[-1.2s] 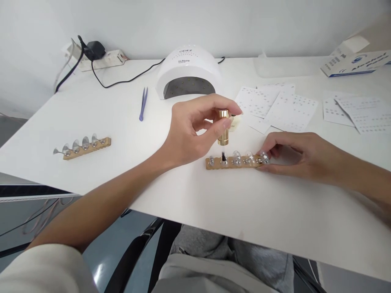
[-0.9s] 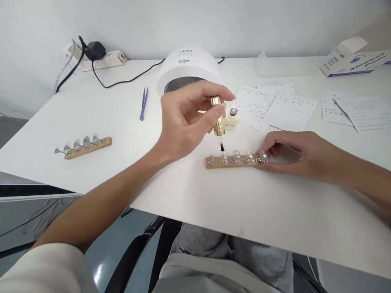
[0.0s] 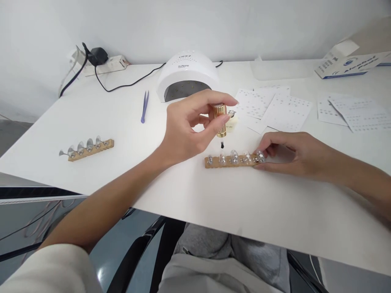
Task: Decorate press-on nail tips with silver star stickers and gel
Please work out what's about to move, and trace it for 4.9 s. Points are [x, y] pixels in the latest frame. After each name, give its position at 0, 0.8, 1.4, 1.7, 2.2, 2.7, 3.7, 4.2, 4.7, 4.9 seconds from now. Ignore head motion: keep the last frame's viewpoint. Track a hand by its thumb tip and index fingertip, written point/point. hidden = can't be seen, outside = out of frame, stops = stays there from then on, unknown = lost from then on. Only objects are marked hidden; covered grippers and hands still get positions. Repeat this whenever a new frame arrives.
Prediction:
gold gel polish cap with brush: [221, 120] [230, 129] [225, 123] [227, 129] [220, 119] [223, 130] [223, 124] [225, 133] [222, 126] [220, 122]
left hand: [231, 118]/[241, 106] [240, 129]/[252, 114] [234, 117]/[243, 105] [239, 126]/[248, 116] [229, 113]/[237, 104] [236, 125]/[240, 121] [231, 123]/[241, 108] [237, 131]/[238, 123] [234, 124]/[237, 116] [231, 120]/[234, 112]

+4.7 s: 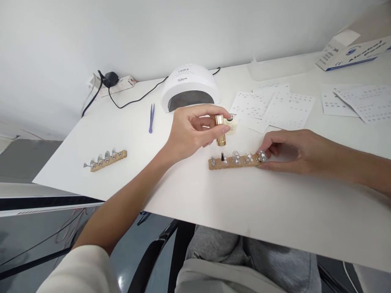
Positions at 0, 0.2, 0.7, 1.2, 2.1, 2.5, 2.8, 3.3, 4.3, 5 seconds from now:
gold gel polish cap with brush: [220, 130] [218, 127] [210, 119] [221, 135] [218, 129] [213, 122] [221, 133] [224, 136] [213, 121] [226, 136]
left hand: [231, 127]/[233, 120] [227, 124]/[230, 116] [217, 112]/[221, 107] [234, 130]/[233, 124] [231, 124]/[230, 117] [225, 116]/[224, 110] [234, 127]/[233, 118] [239, 134]/[240, 123] [224, 115]/[225, 109] [240, 134]/[243, 123]

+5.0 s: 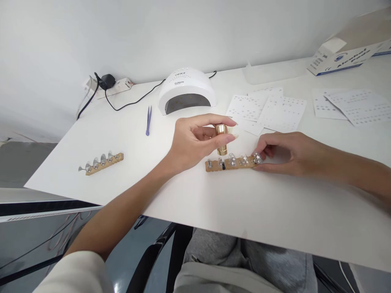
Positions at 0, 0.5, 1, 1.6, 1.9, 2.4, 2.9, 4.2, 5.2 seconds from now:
gold gel polish cap with brush: [221, 139] [221, 137] [218, 133] [210, 126] [215, 132] [219, 136] [213, 129] stops
left hand: [235, 137]/[237, 126] [234, 135]/[235, 124] [229, 129]/[231, 120] [219, 121]/[221, 112] [224, 126]/[227, 117] [232, 133]/[234, 123] [223, 124]/[224, 116] [224, 126]/[224, 121] [224, 127]/[227, 119]

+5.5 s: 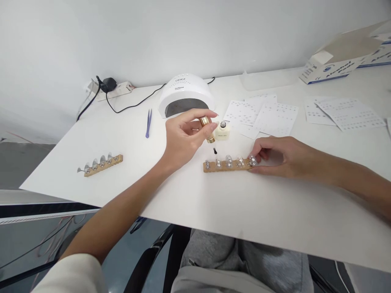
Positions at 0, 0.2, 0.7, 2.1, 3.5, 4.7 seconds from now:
gold gel polish cap with brush: [207, 130] [210, 133] [218, 136] [218, 99] [199, 115] [209, 135]
left hand: [215, 125]/[218, 118] [220, 126]/[222, 119] [227, 133]/[230, 123] [225, 94]/[231, 83] [205, 101]/[207, 99] [223, 126]/[226, 124]
right hand: [251, 170]/[256, 163] [251, 170]/[255, 163] [252, 171]/[257, 164] [259, 168]/[261, 164] [261, 162]/[264, 158] [254, 162]/[263, 157]

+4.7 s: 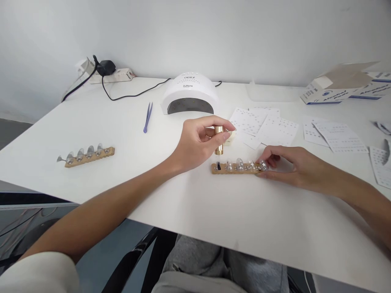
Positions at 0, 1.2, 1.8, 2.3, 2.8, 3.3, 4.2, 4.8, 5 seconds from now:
gold gel polish cap with brush: [219, 140] [221, 140] [222, 137] [220, 135] [220, 139] [217, 135] [216, 134] [217, 136] [215, 131]
left hand: [235, 134]/[237, 132] [234, 135]/[244, 134] [236, 129]/[242, 126] [232, 132]/[241, 128] [233, 132]/[238, 130] [228, 130]/[233, 127] [228, 128]/[233, 125] [231, 131]/[235, 127] [228, 125]/[233, 121]

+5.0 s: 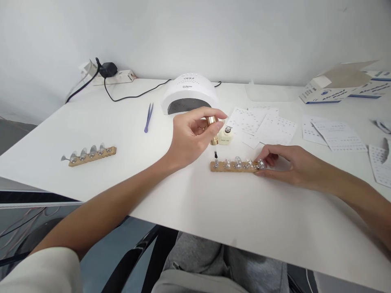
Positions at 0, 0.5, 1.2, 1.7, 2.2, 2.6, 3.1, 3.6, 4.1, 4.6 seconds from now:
gold gel polish cap with brush: [213, 130] [216, 132] [216, 106] [222, 108] [222, 109] [232, 106] [233, 116] [231, 121] [230, 122] [229, 124]
left hand: [225, 124]/[230, 120] [226, 126]/[230, 122] [219, 109]/[223, 85] [224, 112]/[234, 85] [222, 112]/[233, 85] [234, 113]/[250, 90] [239, 127]/[238, 100] [224, 140]/[224, 137] stops
right hand: [257, 171]/[263, 167] [256, 172]/[263, 167] [257, 173]/[261, 168] [261, 172]/[263, 169] [257, 172]/[261, 168] [261, 177]/[259, 166] [268, 102]/[251, 99] [231, 112]/[238, 124] [240, 110]/[244, 123] [236, 111]/[234, 122]

